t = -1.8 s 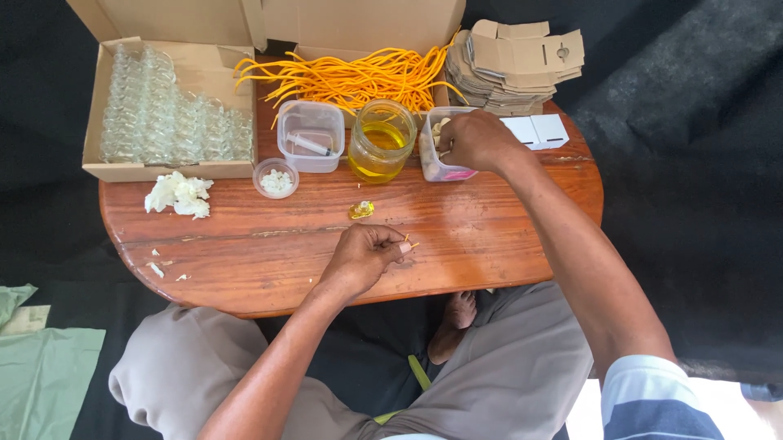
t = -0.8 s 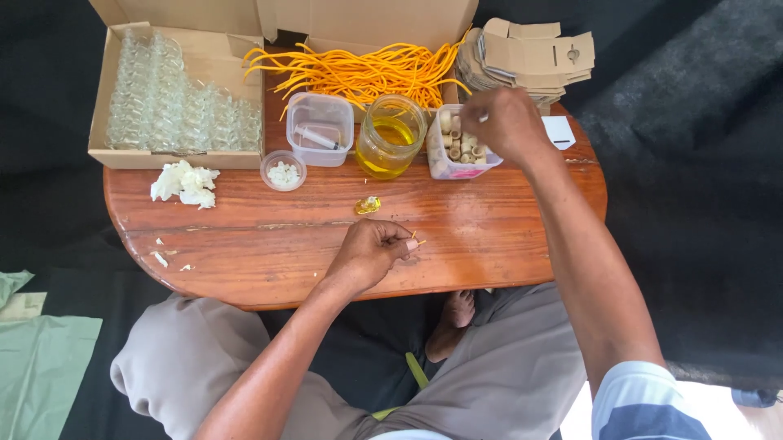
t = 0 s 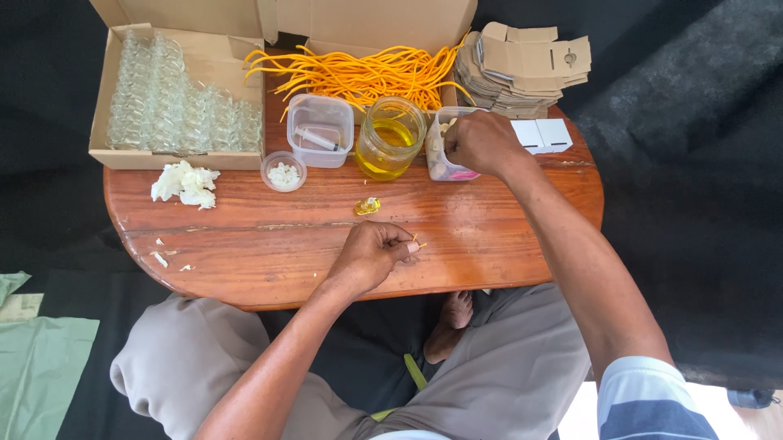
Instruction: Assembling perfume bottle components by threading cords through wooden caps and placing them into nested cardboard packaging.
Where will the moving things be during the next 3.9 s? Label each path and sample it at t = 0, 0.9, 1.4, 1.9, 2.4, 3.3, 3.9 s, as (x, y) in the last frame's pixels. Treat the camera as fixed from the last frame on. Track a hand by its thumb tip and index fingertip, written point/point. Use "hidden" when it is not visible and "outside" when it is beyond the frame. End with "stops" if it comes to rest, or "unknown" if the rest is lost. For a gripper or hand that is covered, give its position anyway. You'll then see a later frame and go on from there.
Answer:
orange cord: (417, 242) (424, 250) (419, 251) (412, 244) (405, 254) (403, 268) (405, 262)
wooden bottle cap: hidden hidden hidden hidden (426, 232) (414, 241) (410, 235)
left hand: (411, 250)/(416, 247) (417, 262)/(421, 261) (413, 261)/(418, 259) (407, 247)/(410, 241) (399, 249)/(402, 245) (397, 250)/(400, 254) (395, 247)/(402, 244)
right hand: (452, 154)/(450, 153) (452, 151)/(453, 152) (454, 162)/(450, 163) (485, 172)/(477, 163) (428, 232)/(423, 226) (413, 242)/(410, 240) (412, 236)/(411, 237)

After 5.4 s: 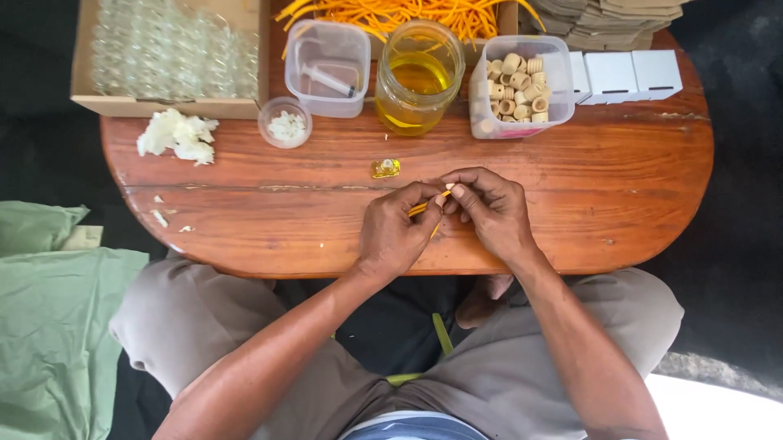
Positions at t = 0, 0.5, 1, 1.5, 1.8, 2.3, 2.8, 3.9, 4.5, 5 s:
orange cord: (423, 208) (423, 207) (421, 205) (420, 207) (422, 218) (430, 232) (435, 217) (477, 213) (461, 226) (489, 203)
wooden bottle cap: (449, 187) (452, 190) (451, 191) (448, 193) (441, 196) (438, 199) (439, 193) hidden (439, 230) (466, 197)
left hand: (435, 205)/(445, 201) (431, 207)/(441, 197) (429, 202)/(440, 193) (428, 203)/(441, 194) (432, 202)/(442, 201) (431, 210)/(437, 204) (452, 216)/(454, 206) (444, 222)/(450, 214) (445, 228)/(428, 167) (404, 178)/(361, 133)
right hand: (455, 189)/(447, 180) (456, 187)/(449, 183) (453, 190)/(450, 186) (450, 191)/(449, 188) (444, 195)/(440, 190) (444, 200)/(446, 198) (465, 197)/(463, 205) (536, 171)/(539, 147) (454, 235)/(442, 227) (470, 204)/(469, 188)

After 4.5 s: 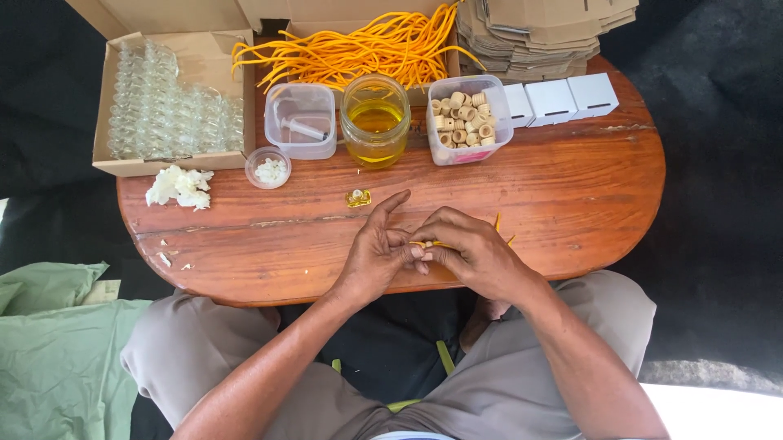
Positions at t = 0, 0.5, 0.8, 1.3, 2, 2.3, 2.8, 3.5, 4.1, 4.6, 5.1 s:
orange cord: (436, 244) (456, 221) (455, 221) (511, 227) (454, 246) (446, 246) (441, 239) (438, 240) (443, 239) stops
wooden bottle cap: (416, 249) (436, 217) (432, 216) (422, 232) (428, 234) stops
small glass bottle of yellow perfume: (358, 198) (358, 198) (364, 204) (408, 239) (412, 242) (414, 237) (415, 237) (417, 237) (416, 238) stops
left hand: (422, 248)/(405, 194) (381, 206)/(339, 169) (383, 213)/(374, 198) (423, 248)/(420, 235) (422, 247)/(425, 232) (426, 240)/(423, 232) (426, 249)/(428, 233) stops
right hand: (426, 252)/(415, 246) (440, 223)/(438, 209) (440, 220)/(430, 205) (432, 234)/(417, 224) (432, 244)/(428, 231) (432, 246)/(421, 230) (430, 243)/(444, 241) (439, 236)/(424, 227) (434, 242)/(431, 231) (428, 247)/(429, 228) (430, 237)/(444, 235)

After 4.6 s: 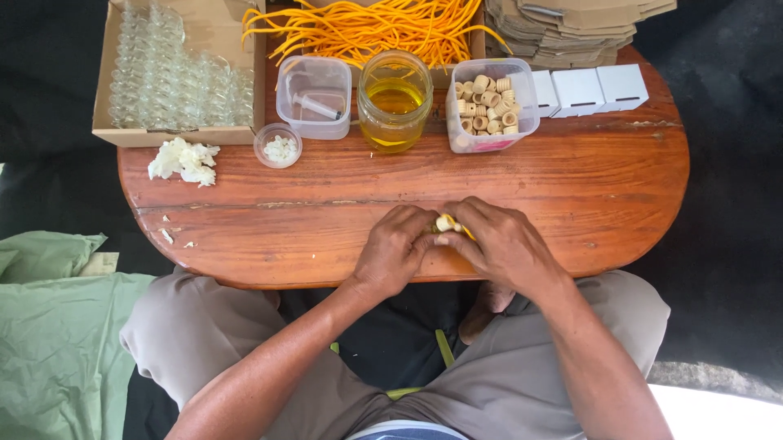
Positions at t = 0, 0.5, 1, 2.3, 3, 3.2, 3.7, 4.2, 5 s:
orange cord: (462, 227) (461, 225) (459, 222) (448, 219) (444, 221) (443, 221) (447, 219) stops
left hand: (440, 235)/(440, 218) (442, 239)/(440, 218) (440, 237)/(440, 218) (440, 233)/(440, 213) (442, 234)/(438, 208) (445, 242)/(437, 205) stops
right hand: (443, 236)/(445, 217) (445, 226)/(458, 225) (450, 234)/(453, 220) (449, 222)/(443, 211) (449, 221)/(440, 217) (441, 225)/(453, 226) (444, 227)/(453, 222) (445, 228)/(453, 220) (442, 223)/(444, 220)

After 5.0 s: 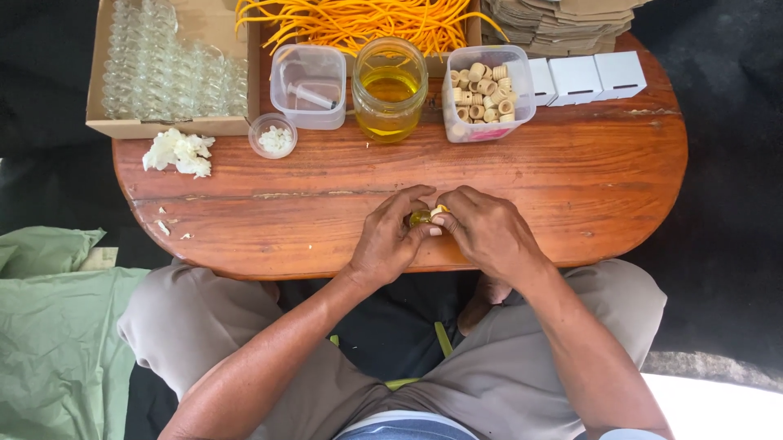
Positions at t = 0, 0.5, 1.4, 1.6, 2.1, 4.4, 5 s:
orange cord: (444, 208) (449, 197) (438, 200) (431, 215) (454, 196) (418, 152) (418, 152)
wooden bottle cap: (438, 211) (414, 195) (423, 209) hidden hidden (372, 153) (372, 153)
small glass bottle of yellow perfume: (420, 218) (398, 203) hidden hidden hidden (372, 162) (372, 162)
left hand: (441, 228)/(434, 192) (418, 212)/(419, 186) (435, 221)/(435, 204) (443, 221)/(445, 209) (417, 214)/(421, 204) (341, 193)/(340, 156) (335, 187)/(344, 168)
right hand: (440, 216)/(442, 213) (462, 208)/(456, 209) (463, 197)/(466, 206) (451, 214)/(454, 221) (500, 197)/(502, 210) unknown

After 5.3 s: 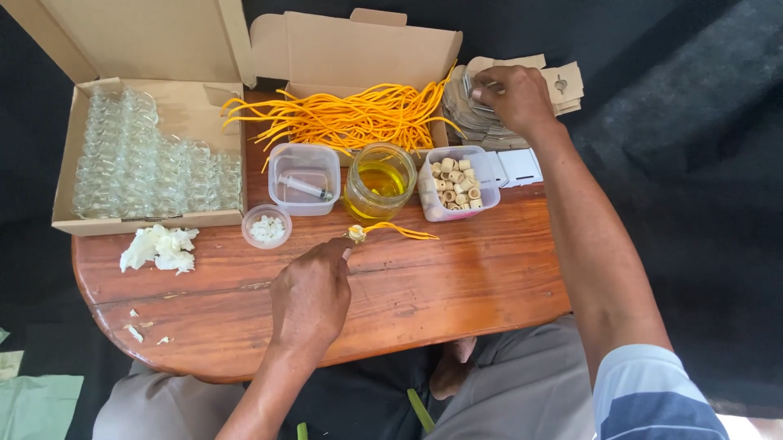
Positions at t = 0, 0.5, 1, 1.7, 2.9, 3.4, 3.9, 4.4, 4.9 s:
flat die-cut cardboard box blank: (533, 83) (536, 83) (533, 84) (567, 87) (455, 280) (470, 290) (463, 276) (453, 338) (390, 315)
flat die-cut cardboard box blank: hidden hidden hidden hidden (519, 265) (587, 114) (575, 130) stops
left hand: (336, 267)/(344, 246) (335, 271)/(344, 247) (334, 270)/(343, 248) (374, 259)/(379, 254) (429, 293)/(426, 282) (435, 299)/(439, 291) (422, 285)/(433, 287) (402, 309)/(395, 284) (350, 295)/(341, 281)
right hand: (481, 95)/(481, 78) (481, 95)/(479, 77) (481, 95)/(480, 81) (604, 114)/(610, 103) (528, 233)/(525, 225) (620, 128)/(624, 119) (511, 251)/(518, 220) (451, 302)/(446, 289) (393, 359)/(392, 272)

